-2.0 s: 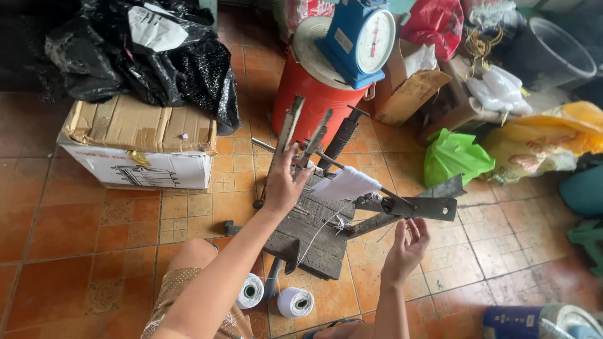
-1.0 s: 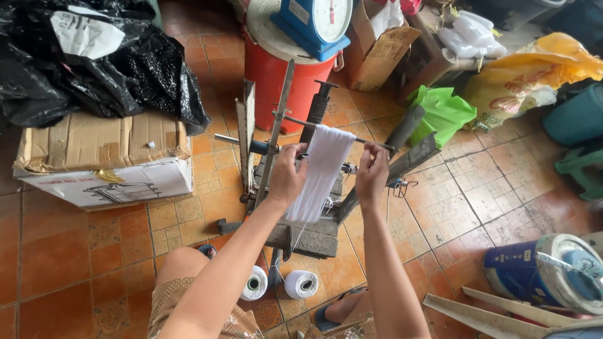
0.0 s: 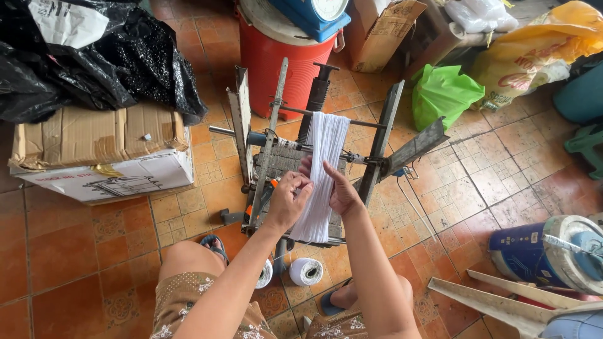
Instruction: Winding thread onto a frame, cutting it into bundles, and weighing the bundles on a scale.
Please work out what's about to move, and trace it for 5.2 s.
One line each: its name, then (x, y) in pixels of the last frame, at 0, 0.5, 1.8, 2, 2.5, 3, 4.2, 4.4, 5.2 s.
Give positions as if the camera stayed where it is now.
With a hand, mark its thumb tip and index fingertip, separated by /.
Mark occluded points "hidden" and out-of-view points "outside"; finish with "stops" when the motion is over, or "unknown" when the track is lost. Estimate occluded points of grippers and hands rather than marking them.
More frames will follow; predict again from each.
white thread bundle: (320, 174) (318, 173) (319, 168) (320, 172) (319, 164) (316, 158) (317, 182) (339, 127) (322, 182)
metal winding frame with crank: (318, 155) (319, 151) (319, 151) (319, 151) (319, 151) (319, 151) (320, 158) (334, 147) (325, 155)
orange and black utility knife: (261, 198) (261, 198) (242, 272) (274, 201) (298, 172) (258, 197) (257, 205) stops
left hand: (313, 185)/(313, 189) (295, 252)/(297, 256) (261, 281)/(255, 269) (282, 219)/(288, 195) (311, 185)/(298, 181) (262, 211)/(246, 195) (320, 262)/(321, 266) (316, 264)/(319, 267) (316, 261)/(315, 268)
right hand: (318, 152)/(310, 159) (314, 162)/(306, 166) (321, 164)/(311, 170) (320, 167)/(314, 165) (320, 167)/(316, 171) (389, 201)/(393, 199) (395, 205)/(396, 198) (421, 221)/(422, 206) (448, 212)/(431, 216)

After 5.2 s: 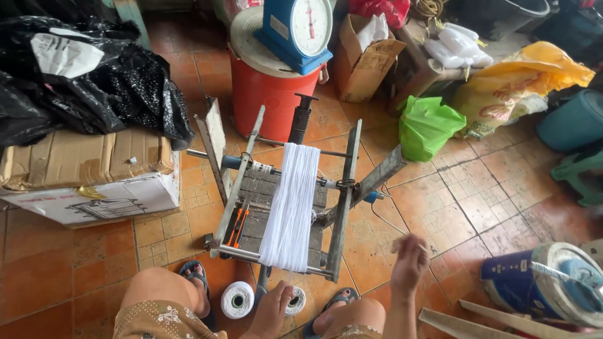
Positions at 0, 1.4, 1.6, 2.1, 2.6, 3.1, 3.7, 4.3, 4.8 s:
white thread bundle: (291, 207) (298, 195) (308, 168) (298, 204) (294, 199) (300, 179) (299, 184) (297, 191) (302, 172)
metal winding frame with crank: (294, 181) (301, 175) (306, 173) (296, 178) stops
left hand: (289, 289)/(290, 297) (292, 280)/(292, 290) stops
right hand: (418, 239)/(401, 243) (434, 238)/(415, 236) (419, 152)/(407, 163) (431, 201)/(416, 204) (422, 231)/(409, 228) (394, 212)/(400, 212) (403, 213)/(408, 212) (411, 227)/(407, 223) (391, 188)/(390, 201)

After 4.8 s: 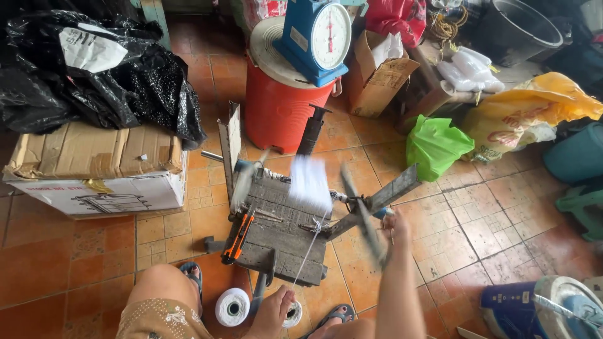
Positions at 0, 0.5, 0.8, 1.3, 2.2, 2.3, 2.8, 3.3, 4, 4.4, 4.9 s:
white thread bundle: (310, 185) (315, 167) (313, 209) (304, 212) (321, 158) (309, 177) (318, 163) (325, 165) (323, 158) (311, 211) (305, 196)
right hand: (397, 207)/(395, 220) (403, 203)/(405, 204) (433, 216)/(423, 218) (423, 235)/(422, 240) (409, 183)/(403, 184) (399, 200)/(398, 197) (404, 192)/(401, 188) (416, 188)/(411, 197) (417, 187)/(412, 189) (427, 220)/(415, 224) (382, 216)/(384, 218)

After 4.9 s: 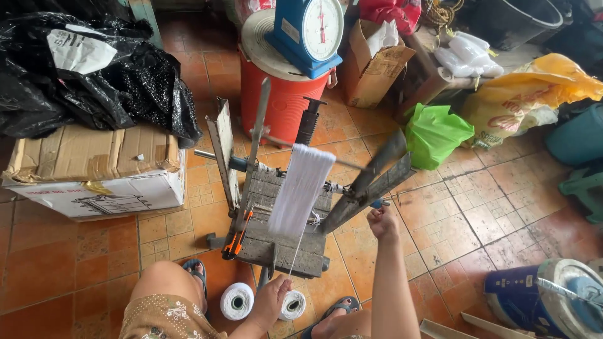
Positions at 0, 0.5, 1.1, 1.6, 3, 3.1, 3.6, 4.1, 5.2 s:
orange and black utility knife: (238, 234) (238, 234) (238, 234) (238, 234) (238, 234) (238, 228) (189, 241) (290, 189) (285, 189)
left hand: (287, 280)/(285, 292) (286, 290)/(282, 301) (264, 208)/(261, 196) (291, 190)/(290, 181) (247, 238)/(237, 221) (246, 237)/(237, 226) (199, 249)/(202, 244) (298, 200)/(289, 186) (285, 200)/(275, 187)
right hand: (380, 206)/(382, 208) (391, 204)/(386, 206) (389, 223)/(381, 224) (299, 195)/(317, 187) (303, 183)/(292, 188) (301, 184)/(292, 189) (301, 186)/(291, 193) (302, 193)/(296, 196) (300, 198)/(295, 202)

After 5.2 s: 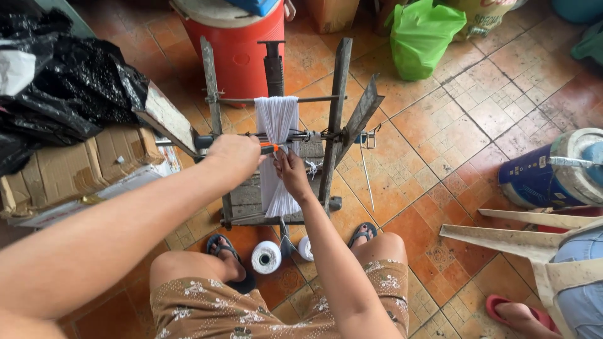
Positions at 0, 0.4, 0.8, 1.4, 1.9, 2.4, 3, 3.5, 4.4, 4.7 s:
orange and black utility knife: (253, 149) (247, 153) (245, 154) (239, 157) (233, 161) (219, 166) (223, 162) (229, 163) (222, 162) (219, 166)
left hand: (262, 159)/(248, 149) (257, 159)/(244, 151) (255, 160)/(243, 148) (249, 165)/(238, 154) (241, 169)/(230, 158) (234, 171)/(224, 160) (236, 168)/(225, 159) (237, 170)/(226, 157) (231, 170)/(221, 158) (227, 173)/(217, 160)
right hand: (279, 152)/(275, 157) (274, 152)/(267, 158) (272, 156)/(266, 162) (272, 161)/(269, 156) (270, 165)/(267, 157) (272, 169)/(270, 159) (270, 167)/(266, 169) (269, 167)/(264, 172) (266, 169)/(262, 179) (267, 172)/(264, 184)

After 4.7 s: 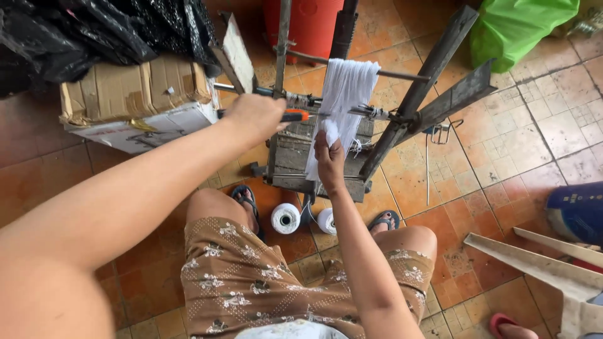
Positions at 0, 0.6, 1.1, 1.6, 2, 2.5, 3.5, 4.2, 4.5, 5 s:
white thread bundle: (339, 118) (336, 120) (333, 125) (318, 192) (318, 223) (356, 218) (307, 212) (307, 200) (330, 172) (318, 195)
orange and black utility knife: (275, 116) (298, 120) (248, 149) (280, 165) (239, 242) (239, 242) (239, 242) (239, 242) (239, 242) hidden
left hand: (282, 126)/(274, 109) (306, 128)/(297, 111) (263, 158)/(247, 163) (287, 175)/(267, 161) (313, 257)/(351, 203) (300, 260)/(315, 228) (301, 254)/(320, 184) (292, 267)/(300, 184) (307, 208)/(307, 198) (304, 263)/(290, 178)
right hand: (321, 135)/(313, 147) (324, 145)/(320, 163) (340, 167)/(330, 183) (343, 224)/(334, 235) (346, 227)/(343, 230) (513, 203)/(458, 190) (371, 119)/(343, 134) (370, 116)/(347, 131) (390, 113)/(367, 129) (394, 112)/(373, 127)

